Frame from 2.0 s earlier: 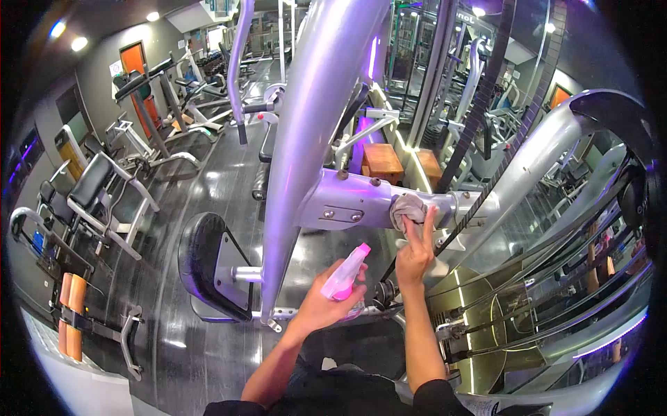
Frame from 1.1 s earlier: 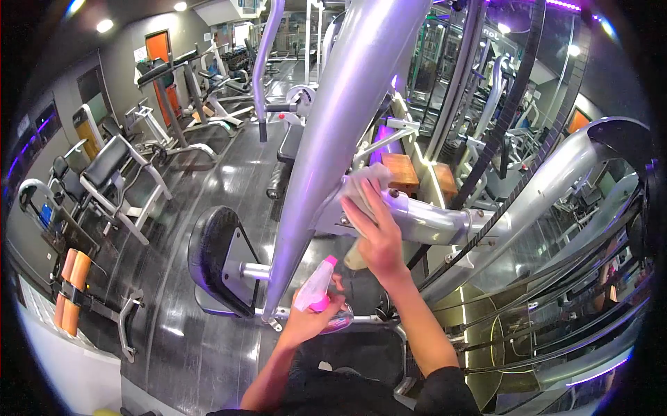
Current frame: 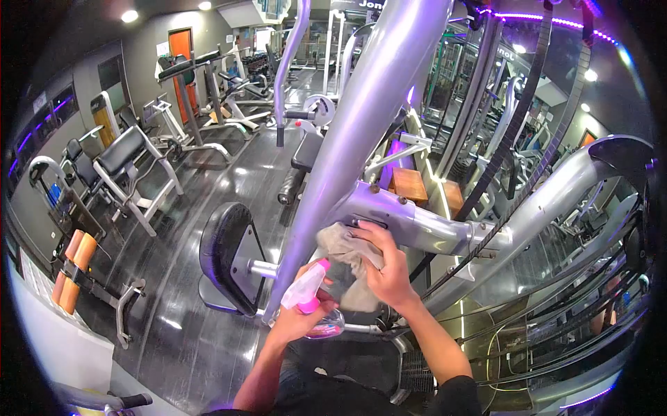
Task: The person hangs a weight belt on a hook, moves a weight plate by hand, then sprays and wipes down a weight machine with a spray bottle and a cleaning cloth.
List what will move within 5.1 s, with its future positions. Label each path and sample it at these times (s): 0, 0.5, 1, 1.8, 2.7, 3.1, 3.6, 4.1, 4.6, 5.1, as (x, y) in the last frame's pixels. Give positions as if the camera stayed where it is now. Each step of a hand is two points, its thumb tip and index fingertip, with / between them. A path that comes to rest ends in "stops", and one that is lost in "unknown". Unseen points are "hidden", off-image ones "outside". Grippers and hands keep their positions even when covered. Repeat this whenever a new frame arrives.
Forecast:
clear spray bottle with pink nozzle: (311, 303) (313, 295) (302, 286) (294, 279) (295, 276) (293, 278) (307, 260) (296, 222) (309, 245) (320, 282)
beige cleaning cloth: (350, 258) (346, 261) (403, 65) (388, 142) (345, 165) (452, 9) outside outside (412, 17) (454, 36)
left hand: (329, 304)/(327, 279) (330, 300)/(336, 278) (326, 293)/(325, 249) (315, 276)/(312, 251) (317, 273)/(312, 251) (316, 277)/(312, 255) (338, 267)/(342, 227) (326, 222)/(324, 176) (336, 249)/(338, 213) (342, 288)/(348, 262)
right hand: (360, 258)/(360, 227) (344, 268)/(338, 243) (380, 77)/(391, 48) (377, 137)/(345, 117) (360, 160)/(328, 154) outside outside outside (420, 29)/(398, 4) outside

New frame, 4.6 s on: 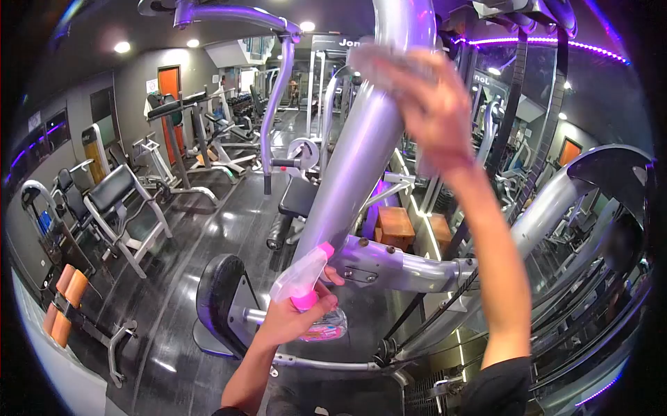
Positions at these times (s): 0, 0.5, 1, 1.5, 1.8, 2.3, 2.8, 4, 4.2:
clear spray bottle with pink nozzle: (306, 300) (319, 331) (311, 339) (279, 345) (248, 358) (223, 388) (226, 402) (230, 356) (233, 363)
beige cleaning cloth: (396, 78) (435, 90) (361, 230) (378, 215) (326, 270) (288, 267) (272, 293) (238, 290) (244, 312)
left hand: (332, 302)/(332, 269) (340, 336)/(344, 312) (333, 344)/(335, 325) (299, 345)/(294, 325) (265, 359)/(257, 337) (239, 386)/(230, 368) (242, 400)/(232, 383) (241, 350)/(231, 338) (242, 357)/(232, 347)
right hand: (403, 89)/(382, 66) (442, 3)/outside (384, 186)/(365, 179) (385, 204)/(394, 171) (324, 296)/(309, 279) (294, 293)/(286, 279) (274, 310)/(270, 302) (233, 296)/(237, 292) (241, 299)/(244, 297)

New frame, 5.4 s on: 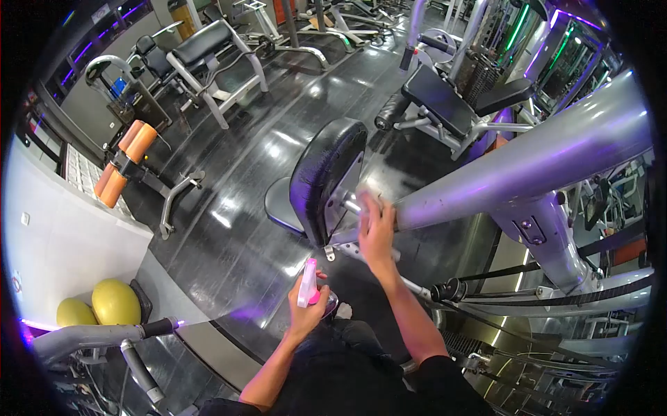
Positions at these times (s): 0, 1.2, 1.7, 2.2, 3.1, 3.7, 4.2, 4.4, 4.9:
clear spray bottle with pink nozzle: (312, 291) (315, 286) (324, 290) (322, 292) (370, 292) (375, 286) (394, 283) (422, 286) (458, 239)
beige cleaning cloth: (369, 203) (361, 199) (359, 203) (384, 211) (616, 130) (522, 154) (593, 136) hidden hidden
left hand: (326, 288)/(319, 271) (327, 284)/(321, 269) (335, 288)/(329, 272) (335, 292)/(328, 275) (391, 296)/(392, 274) (396, 294)/(399, 271) (412, 292)/(418, 270) (443, 298)/(458, 264) (490, 254)/(514, 204)
right hand: (357, 217)/(360, 201) (354, 219)/(352, 210) (352, 226)/(351, 212) (378, 206)/(382, 190) unknown

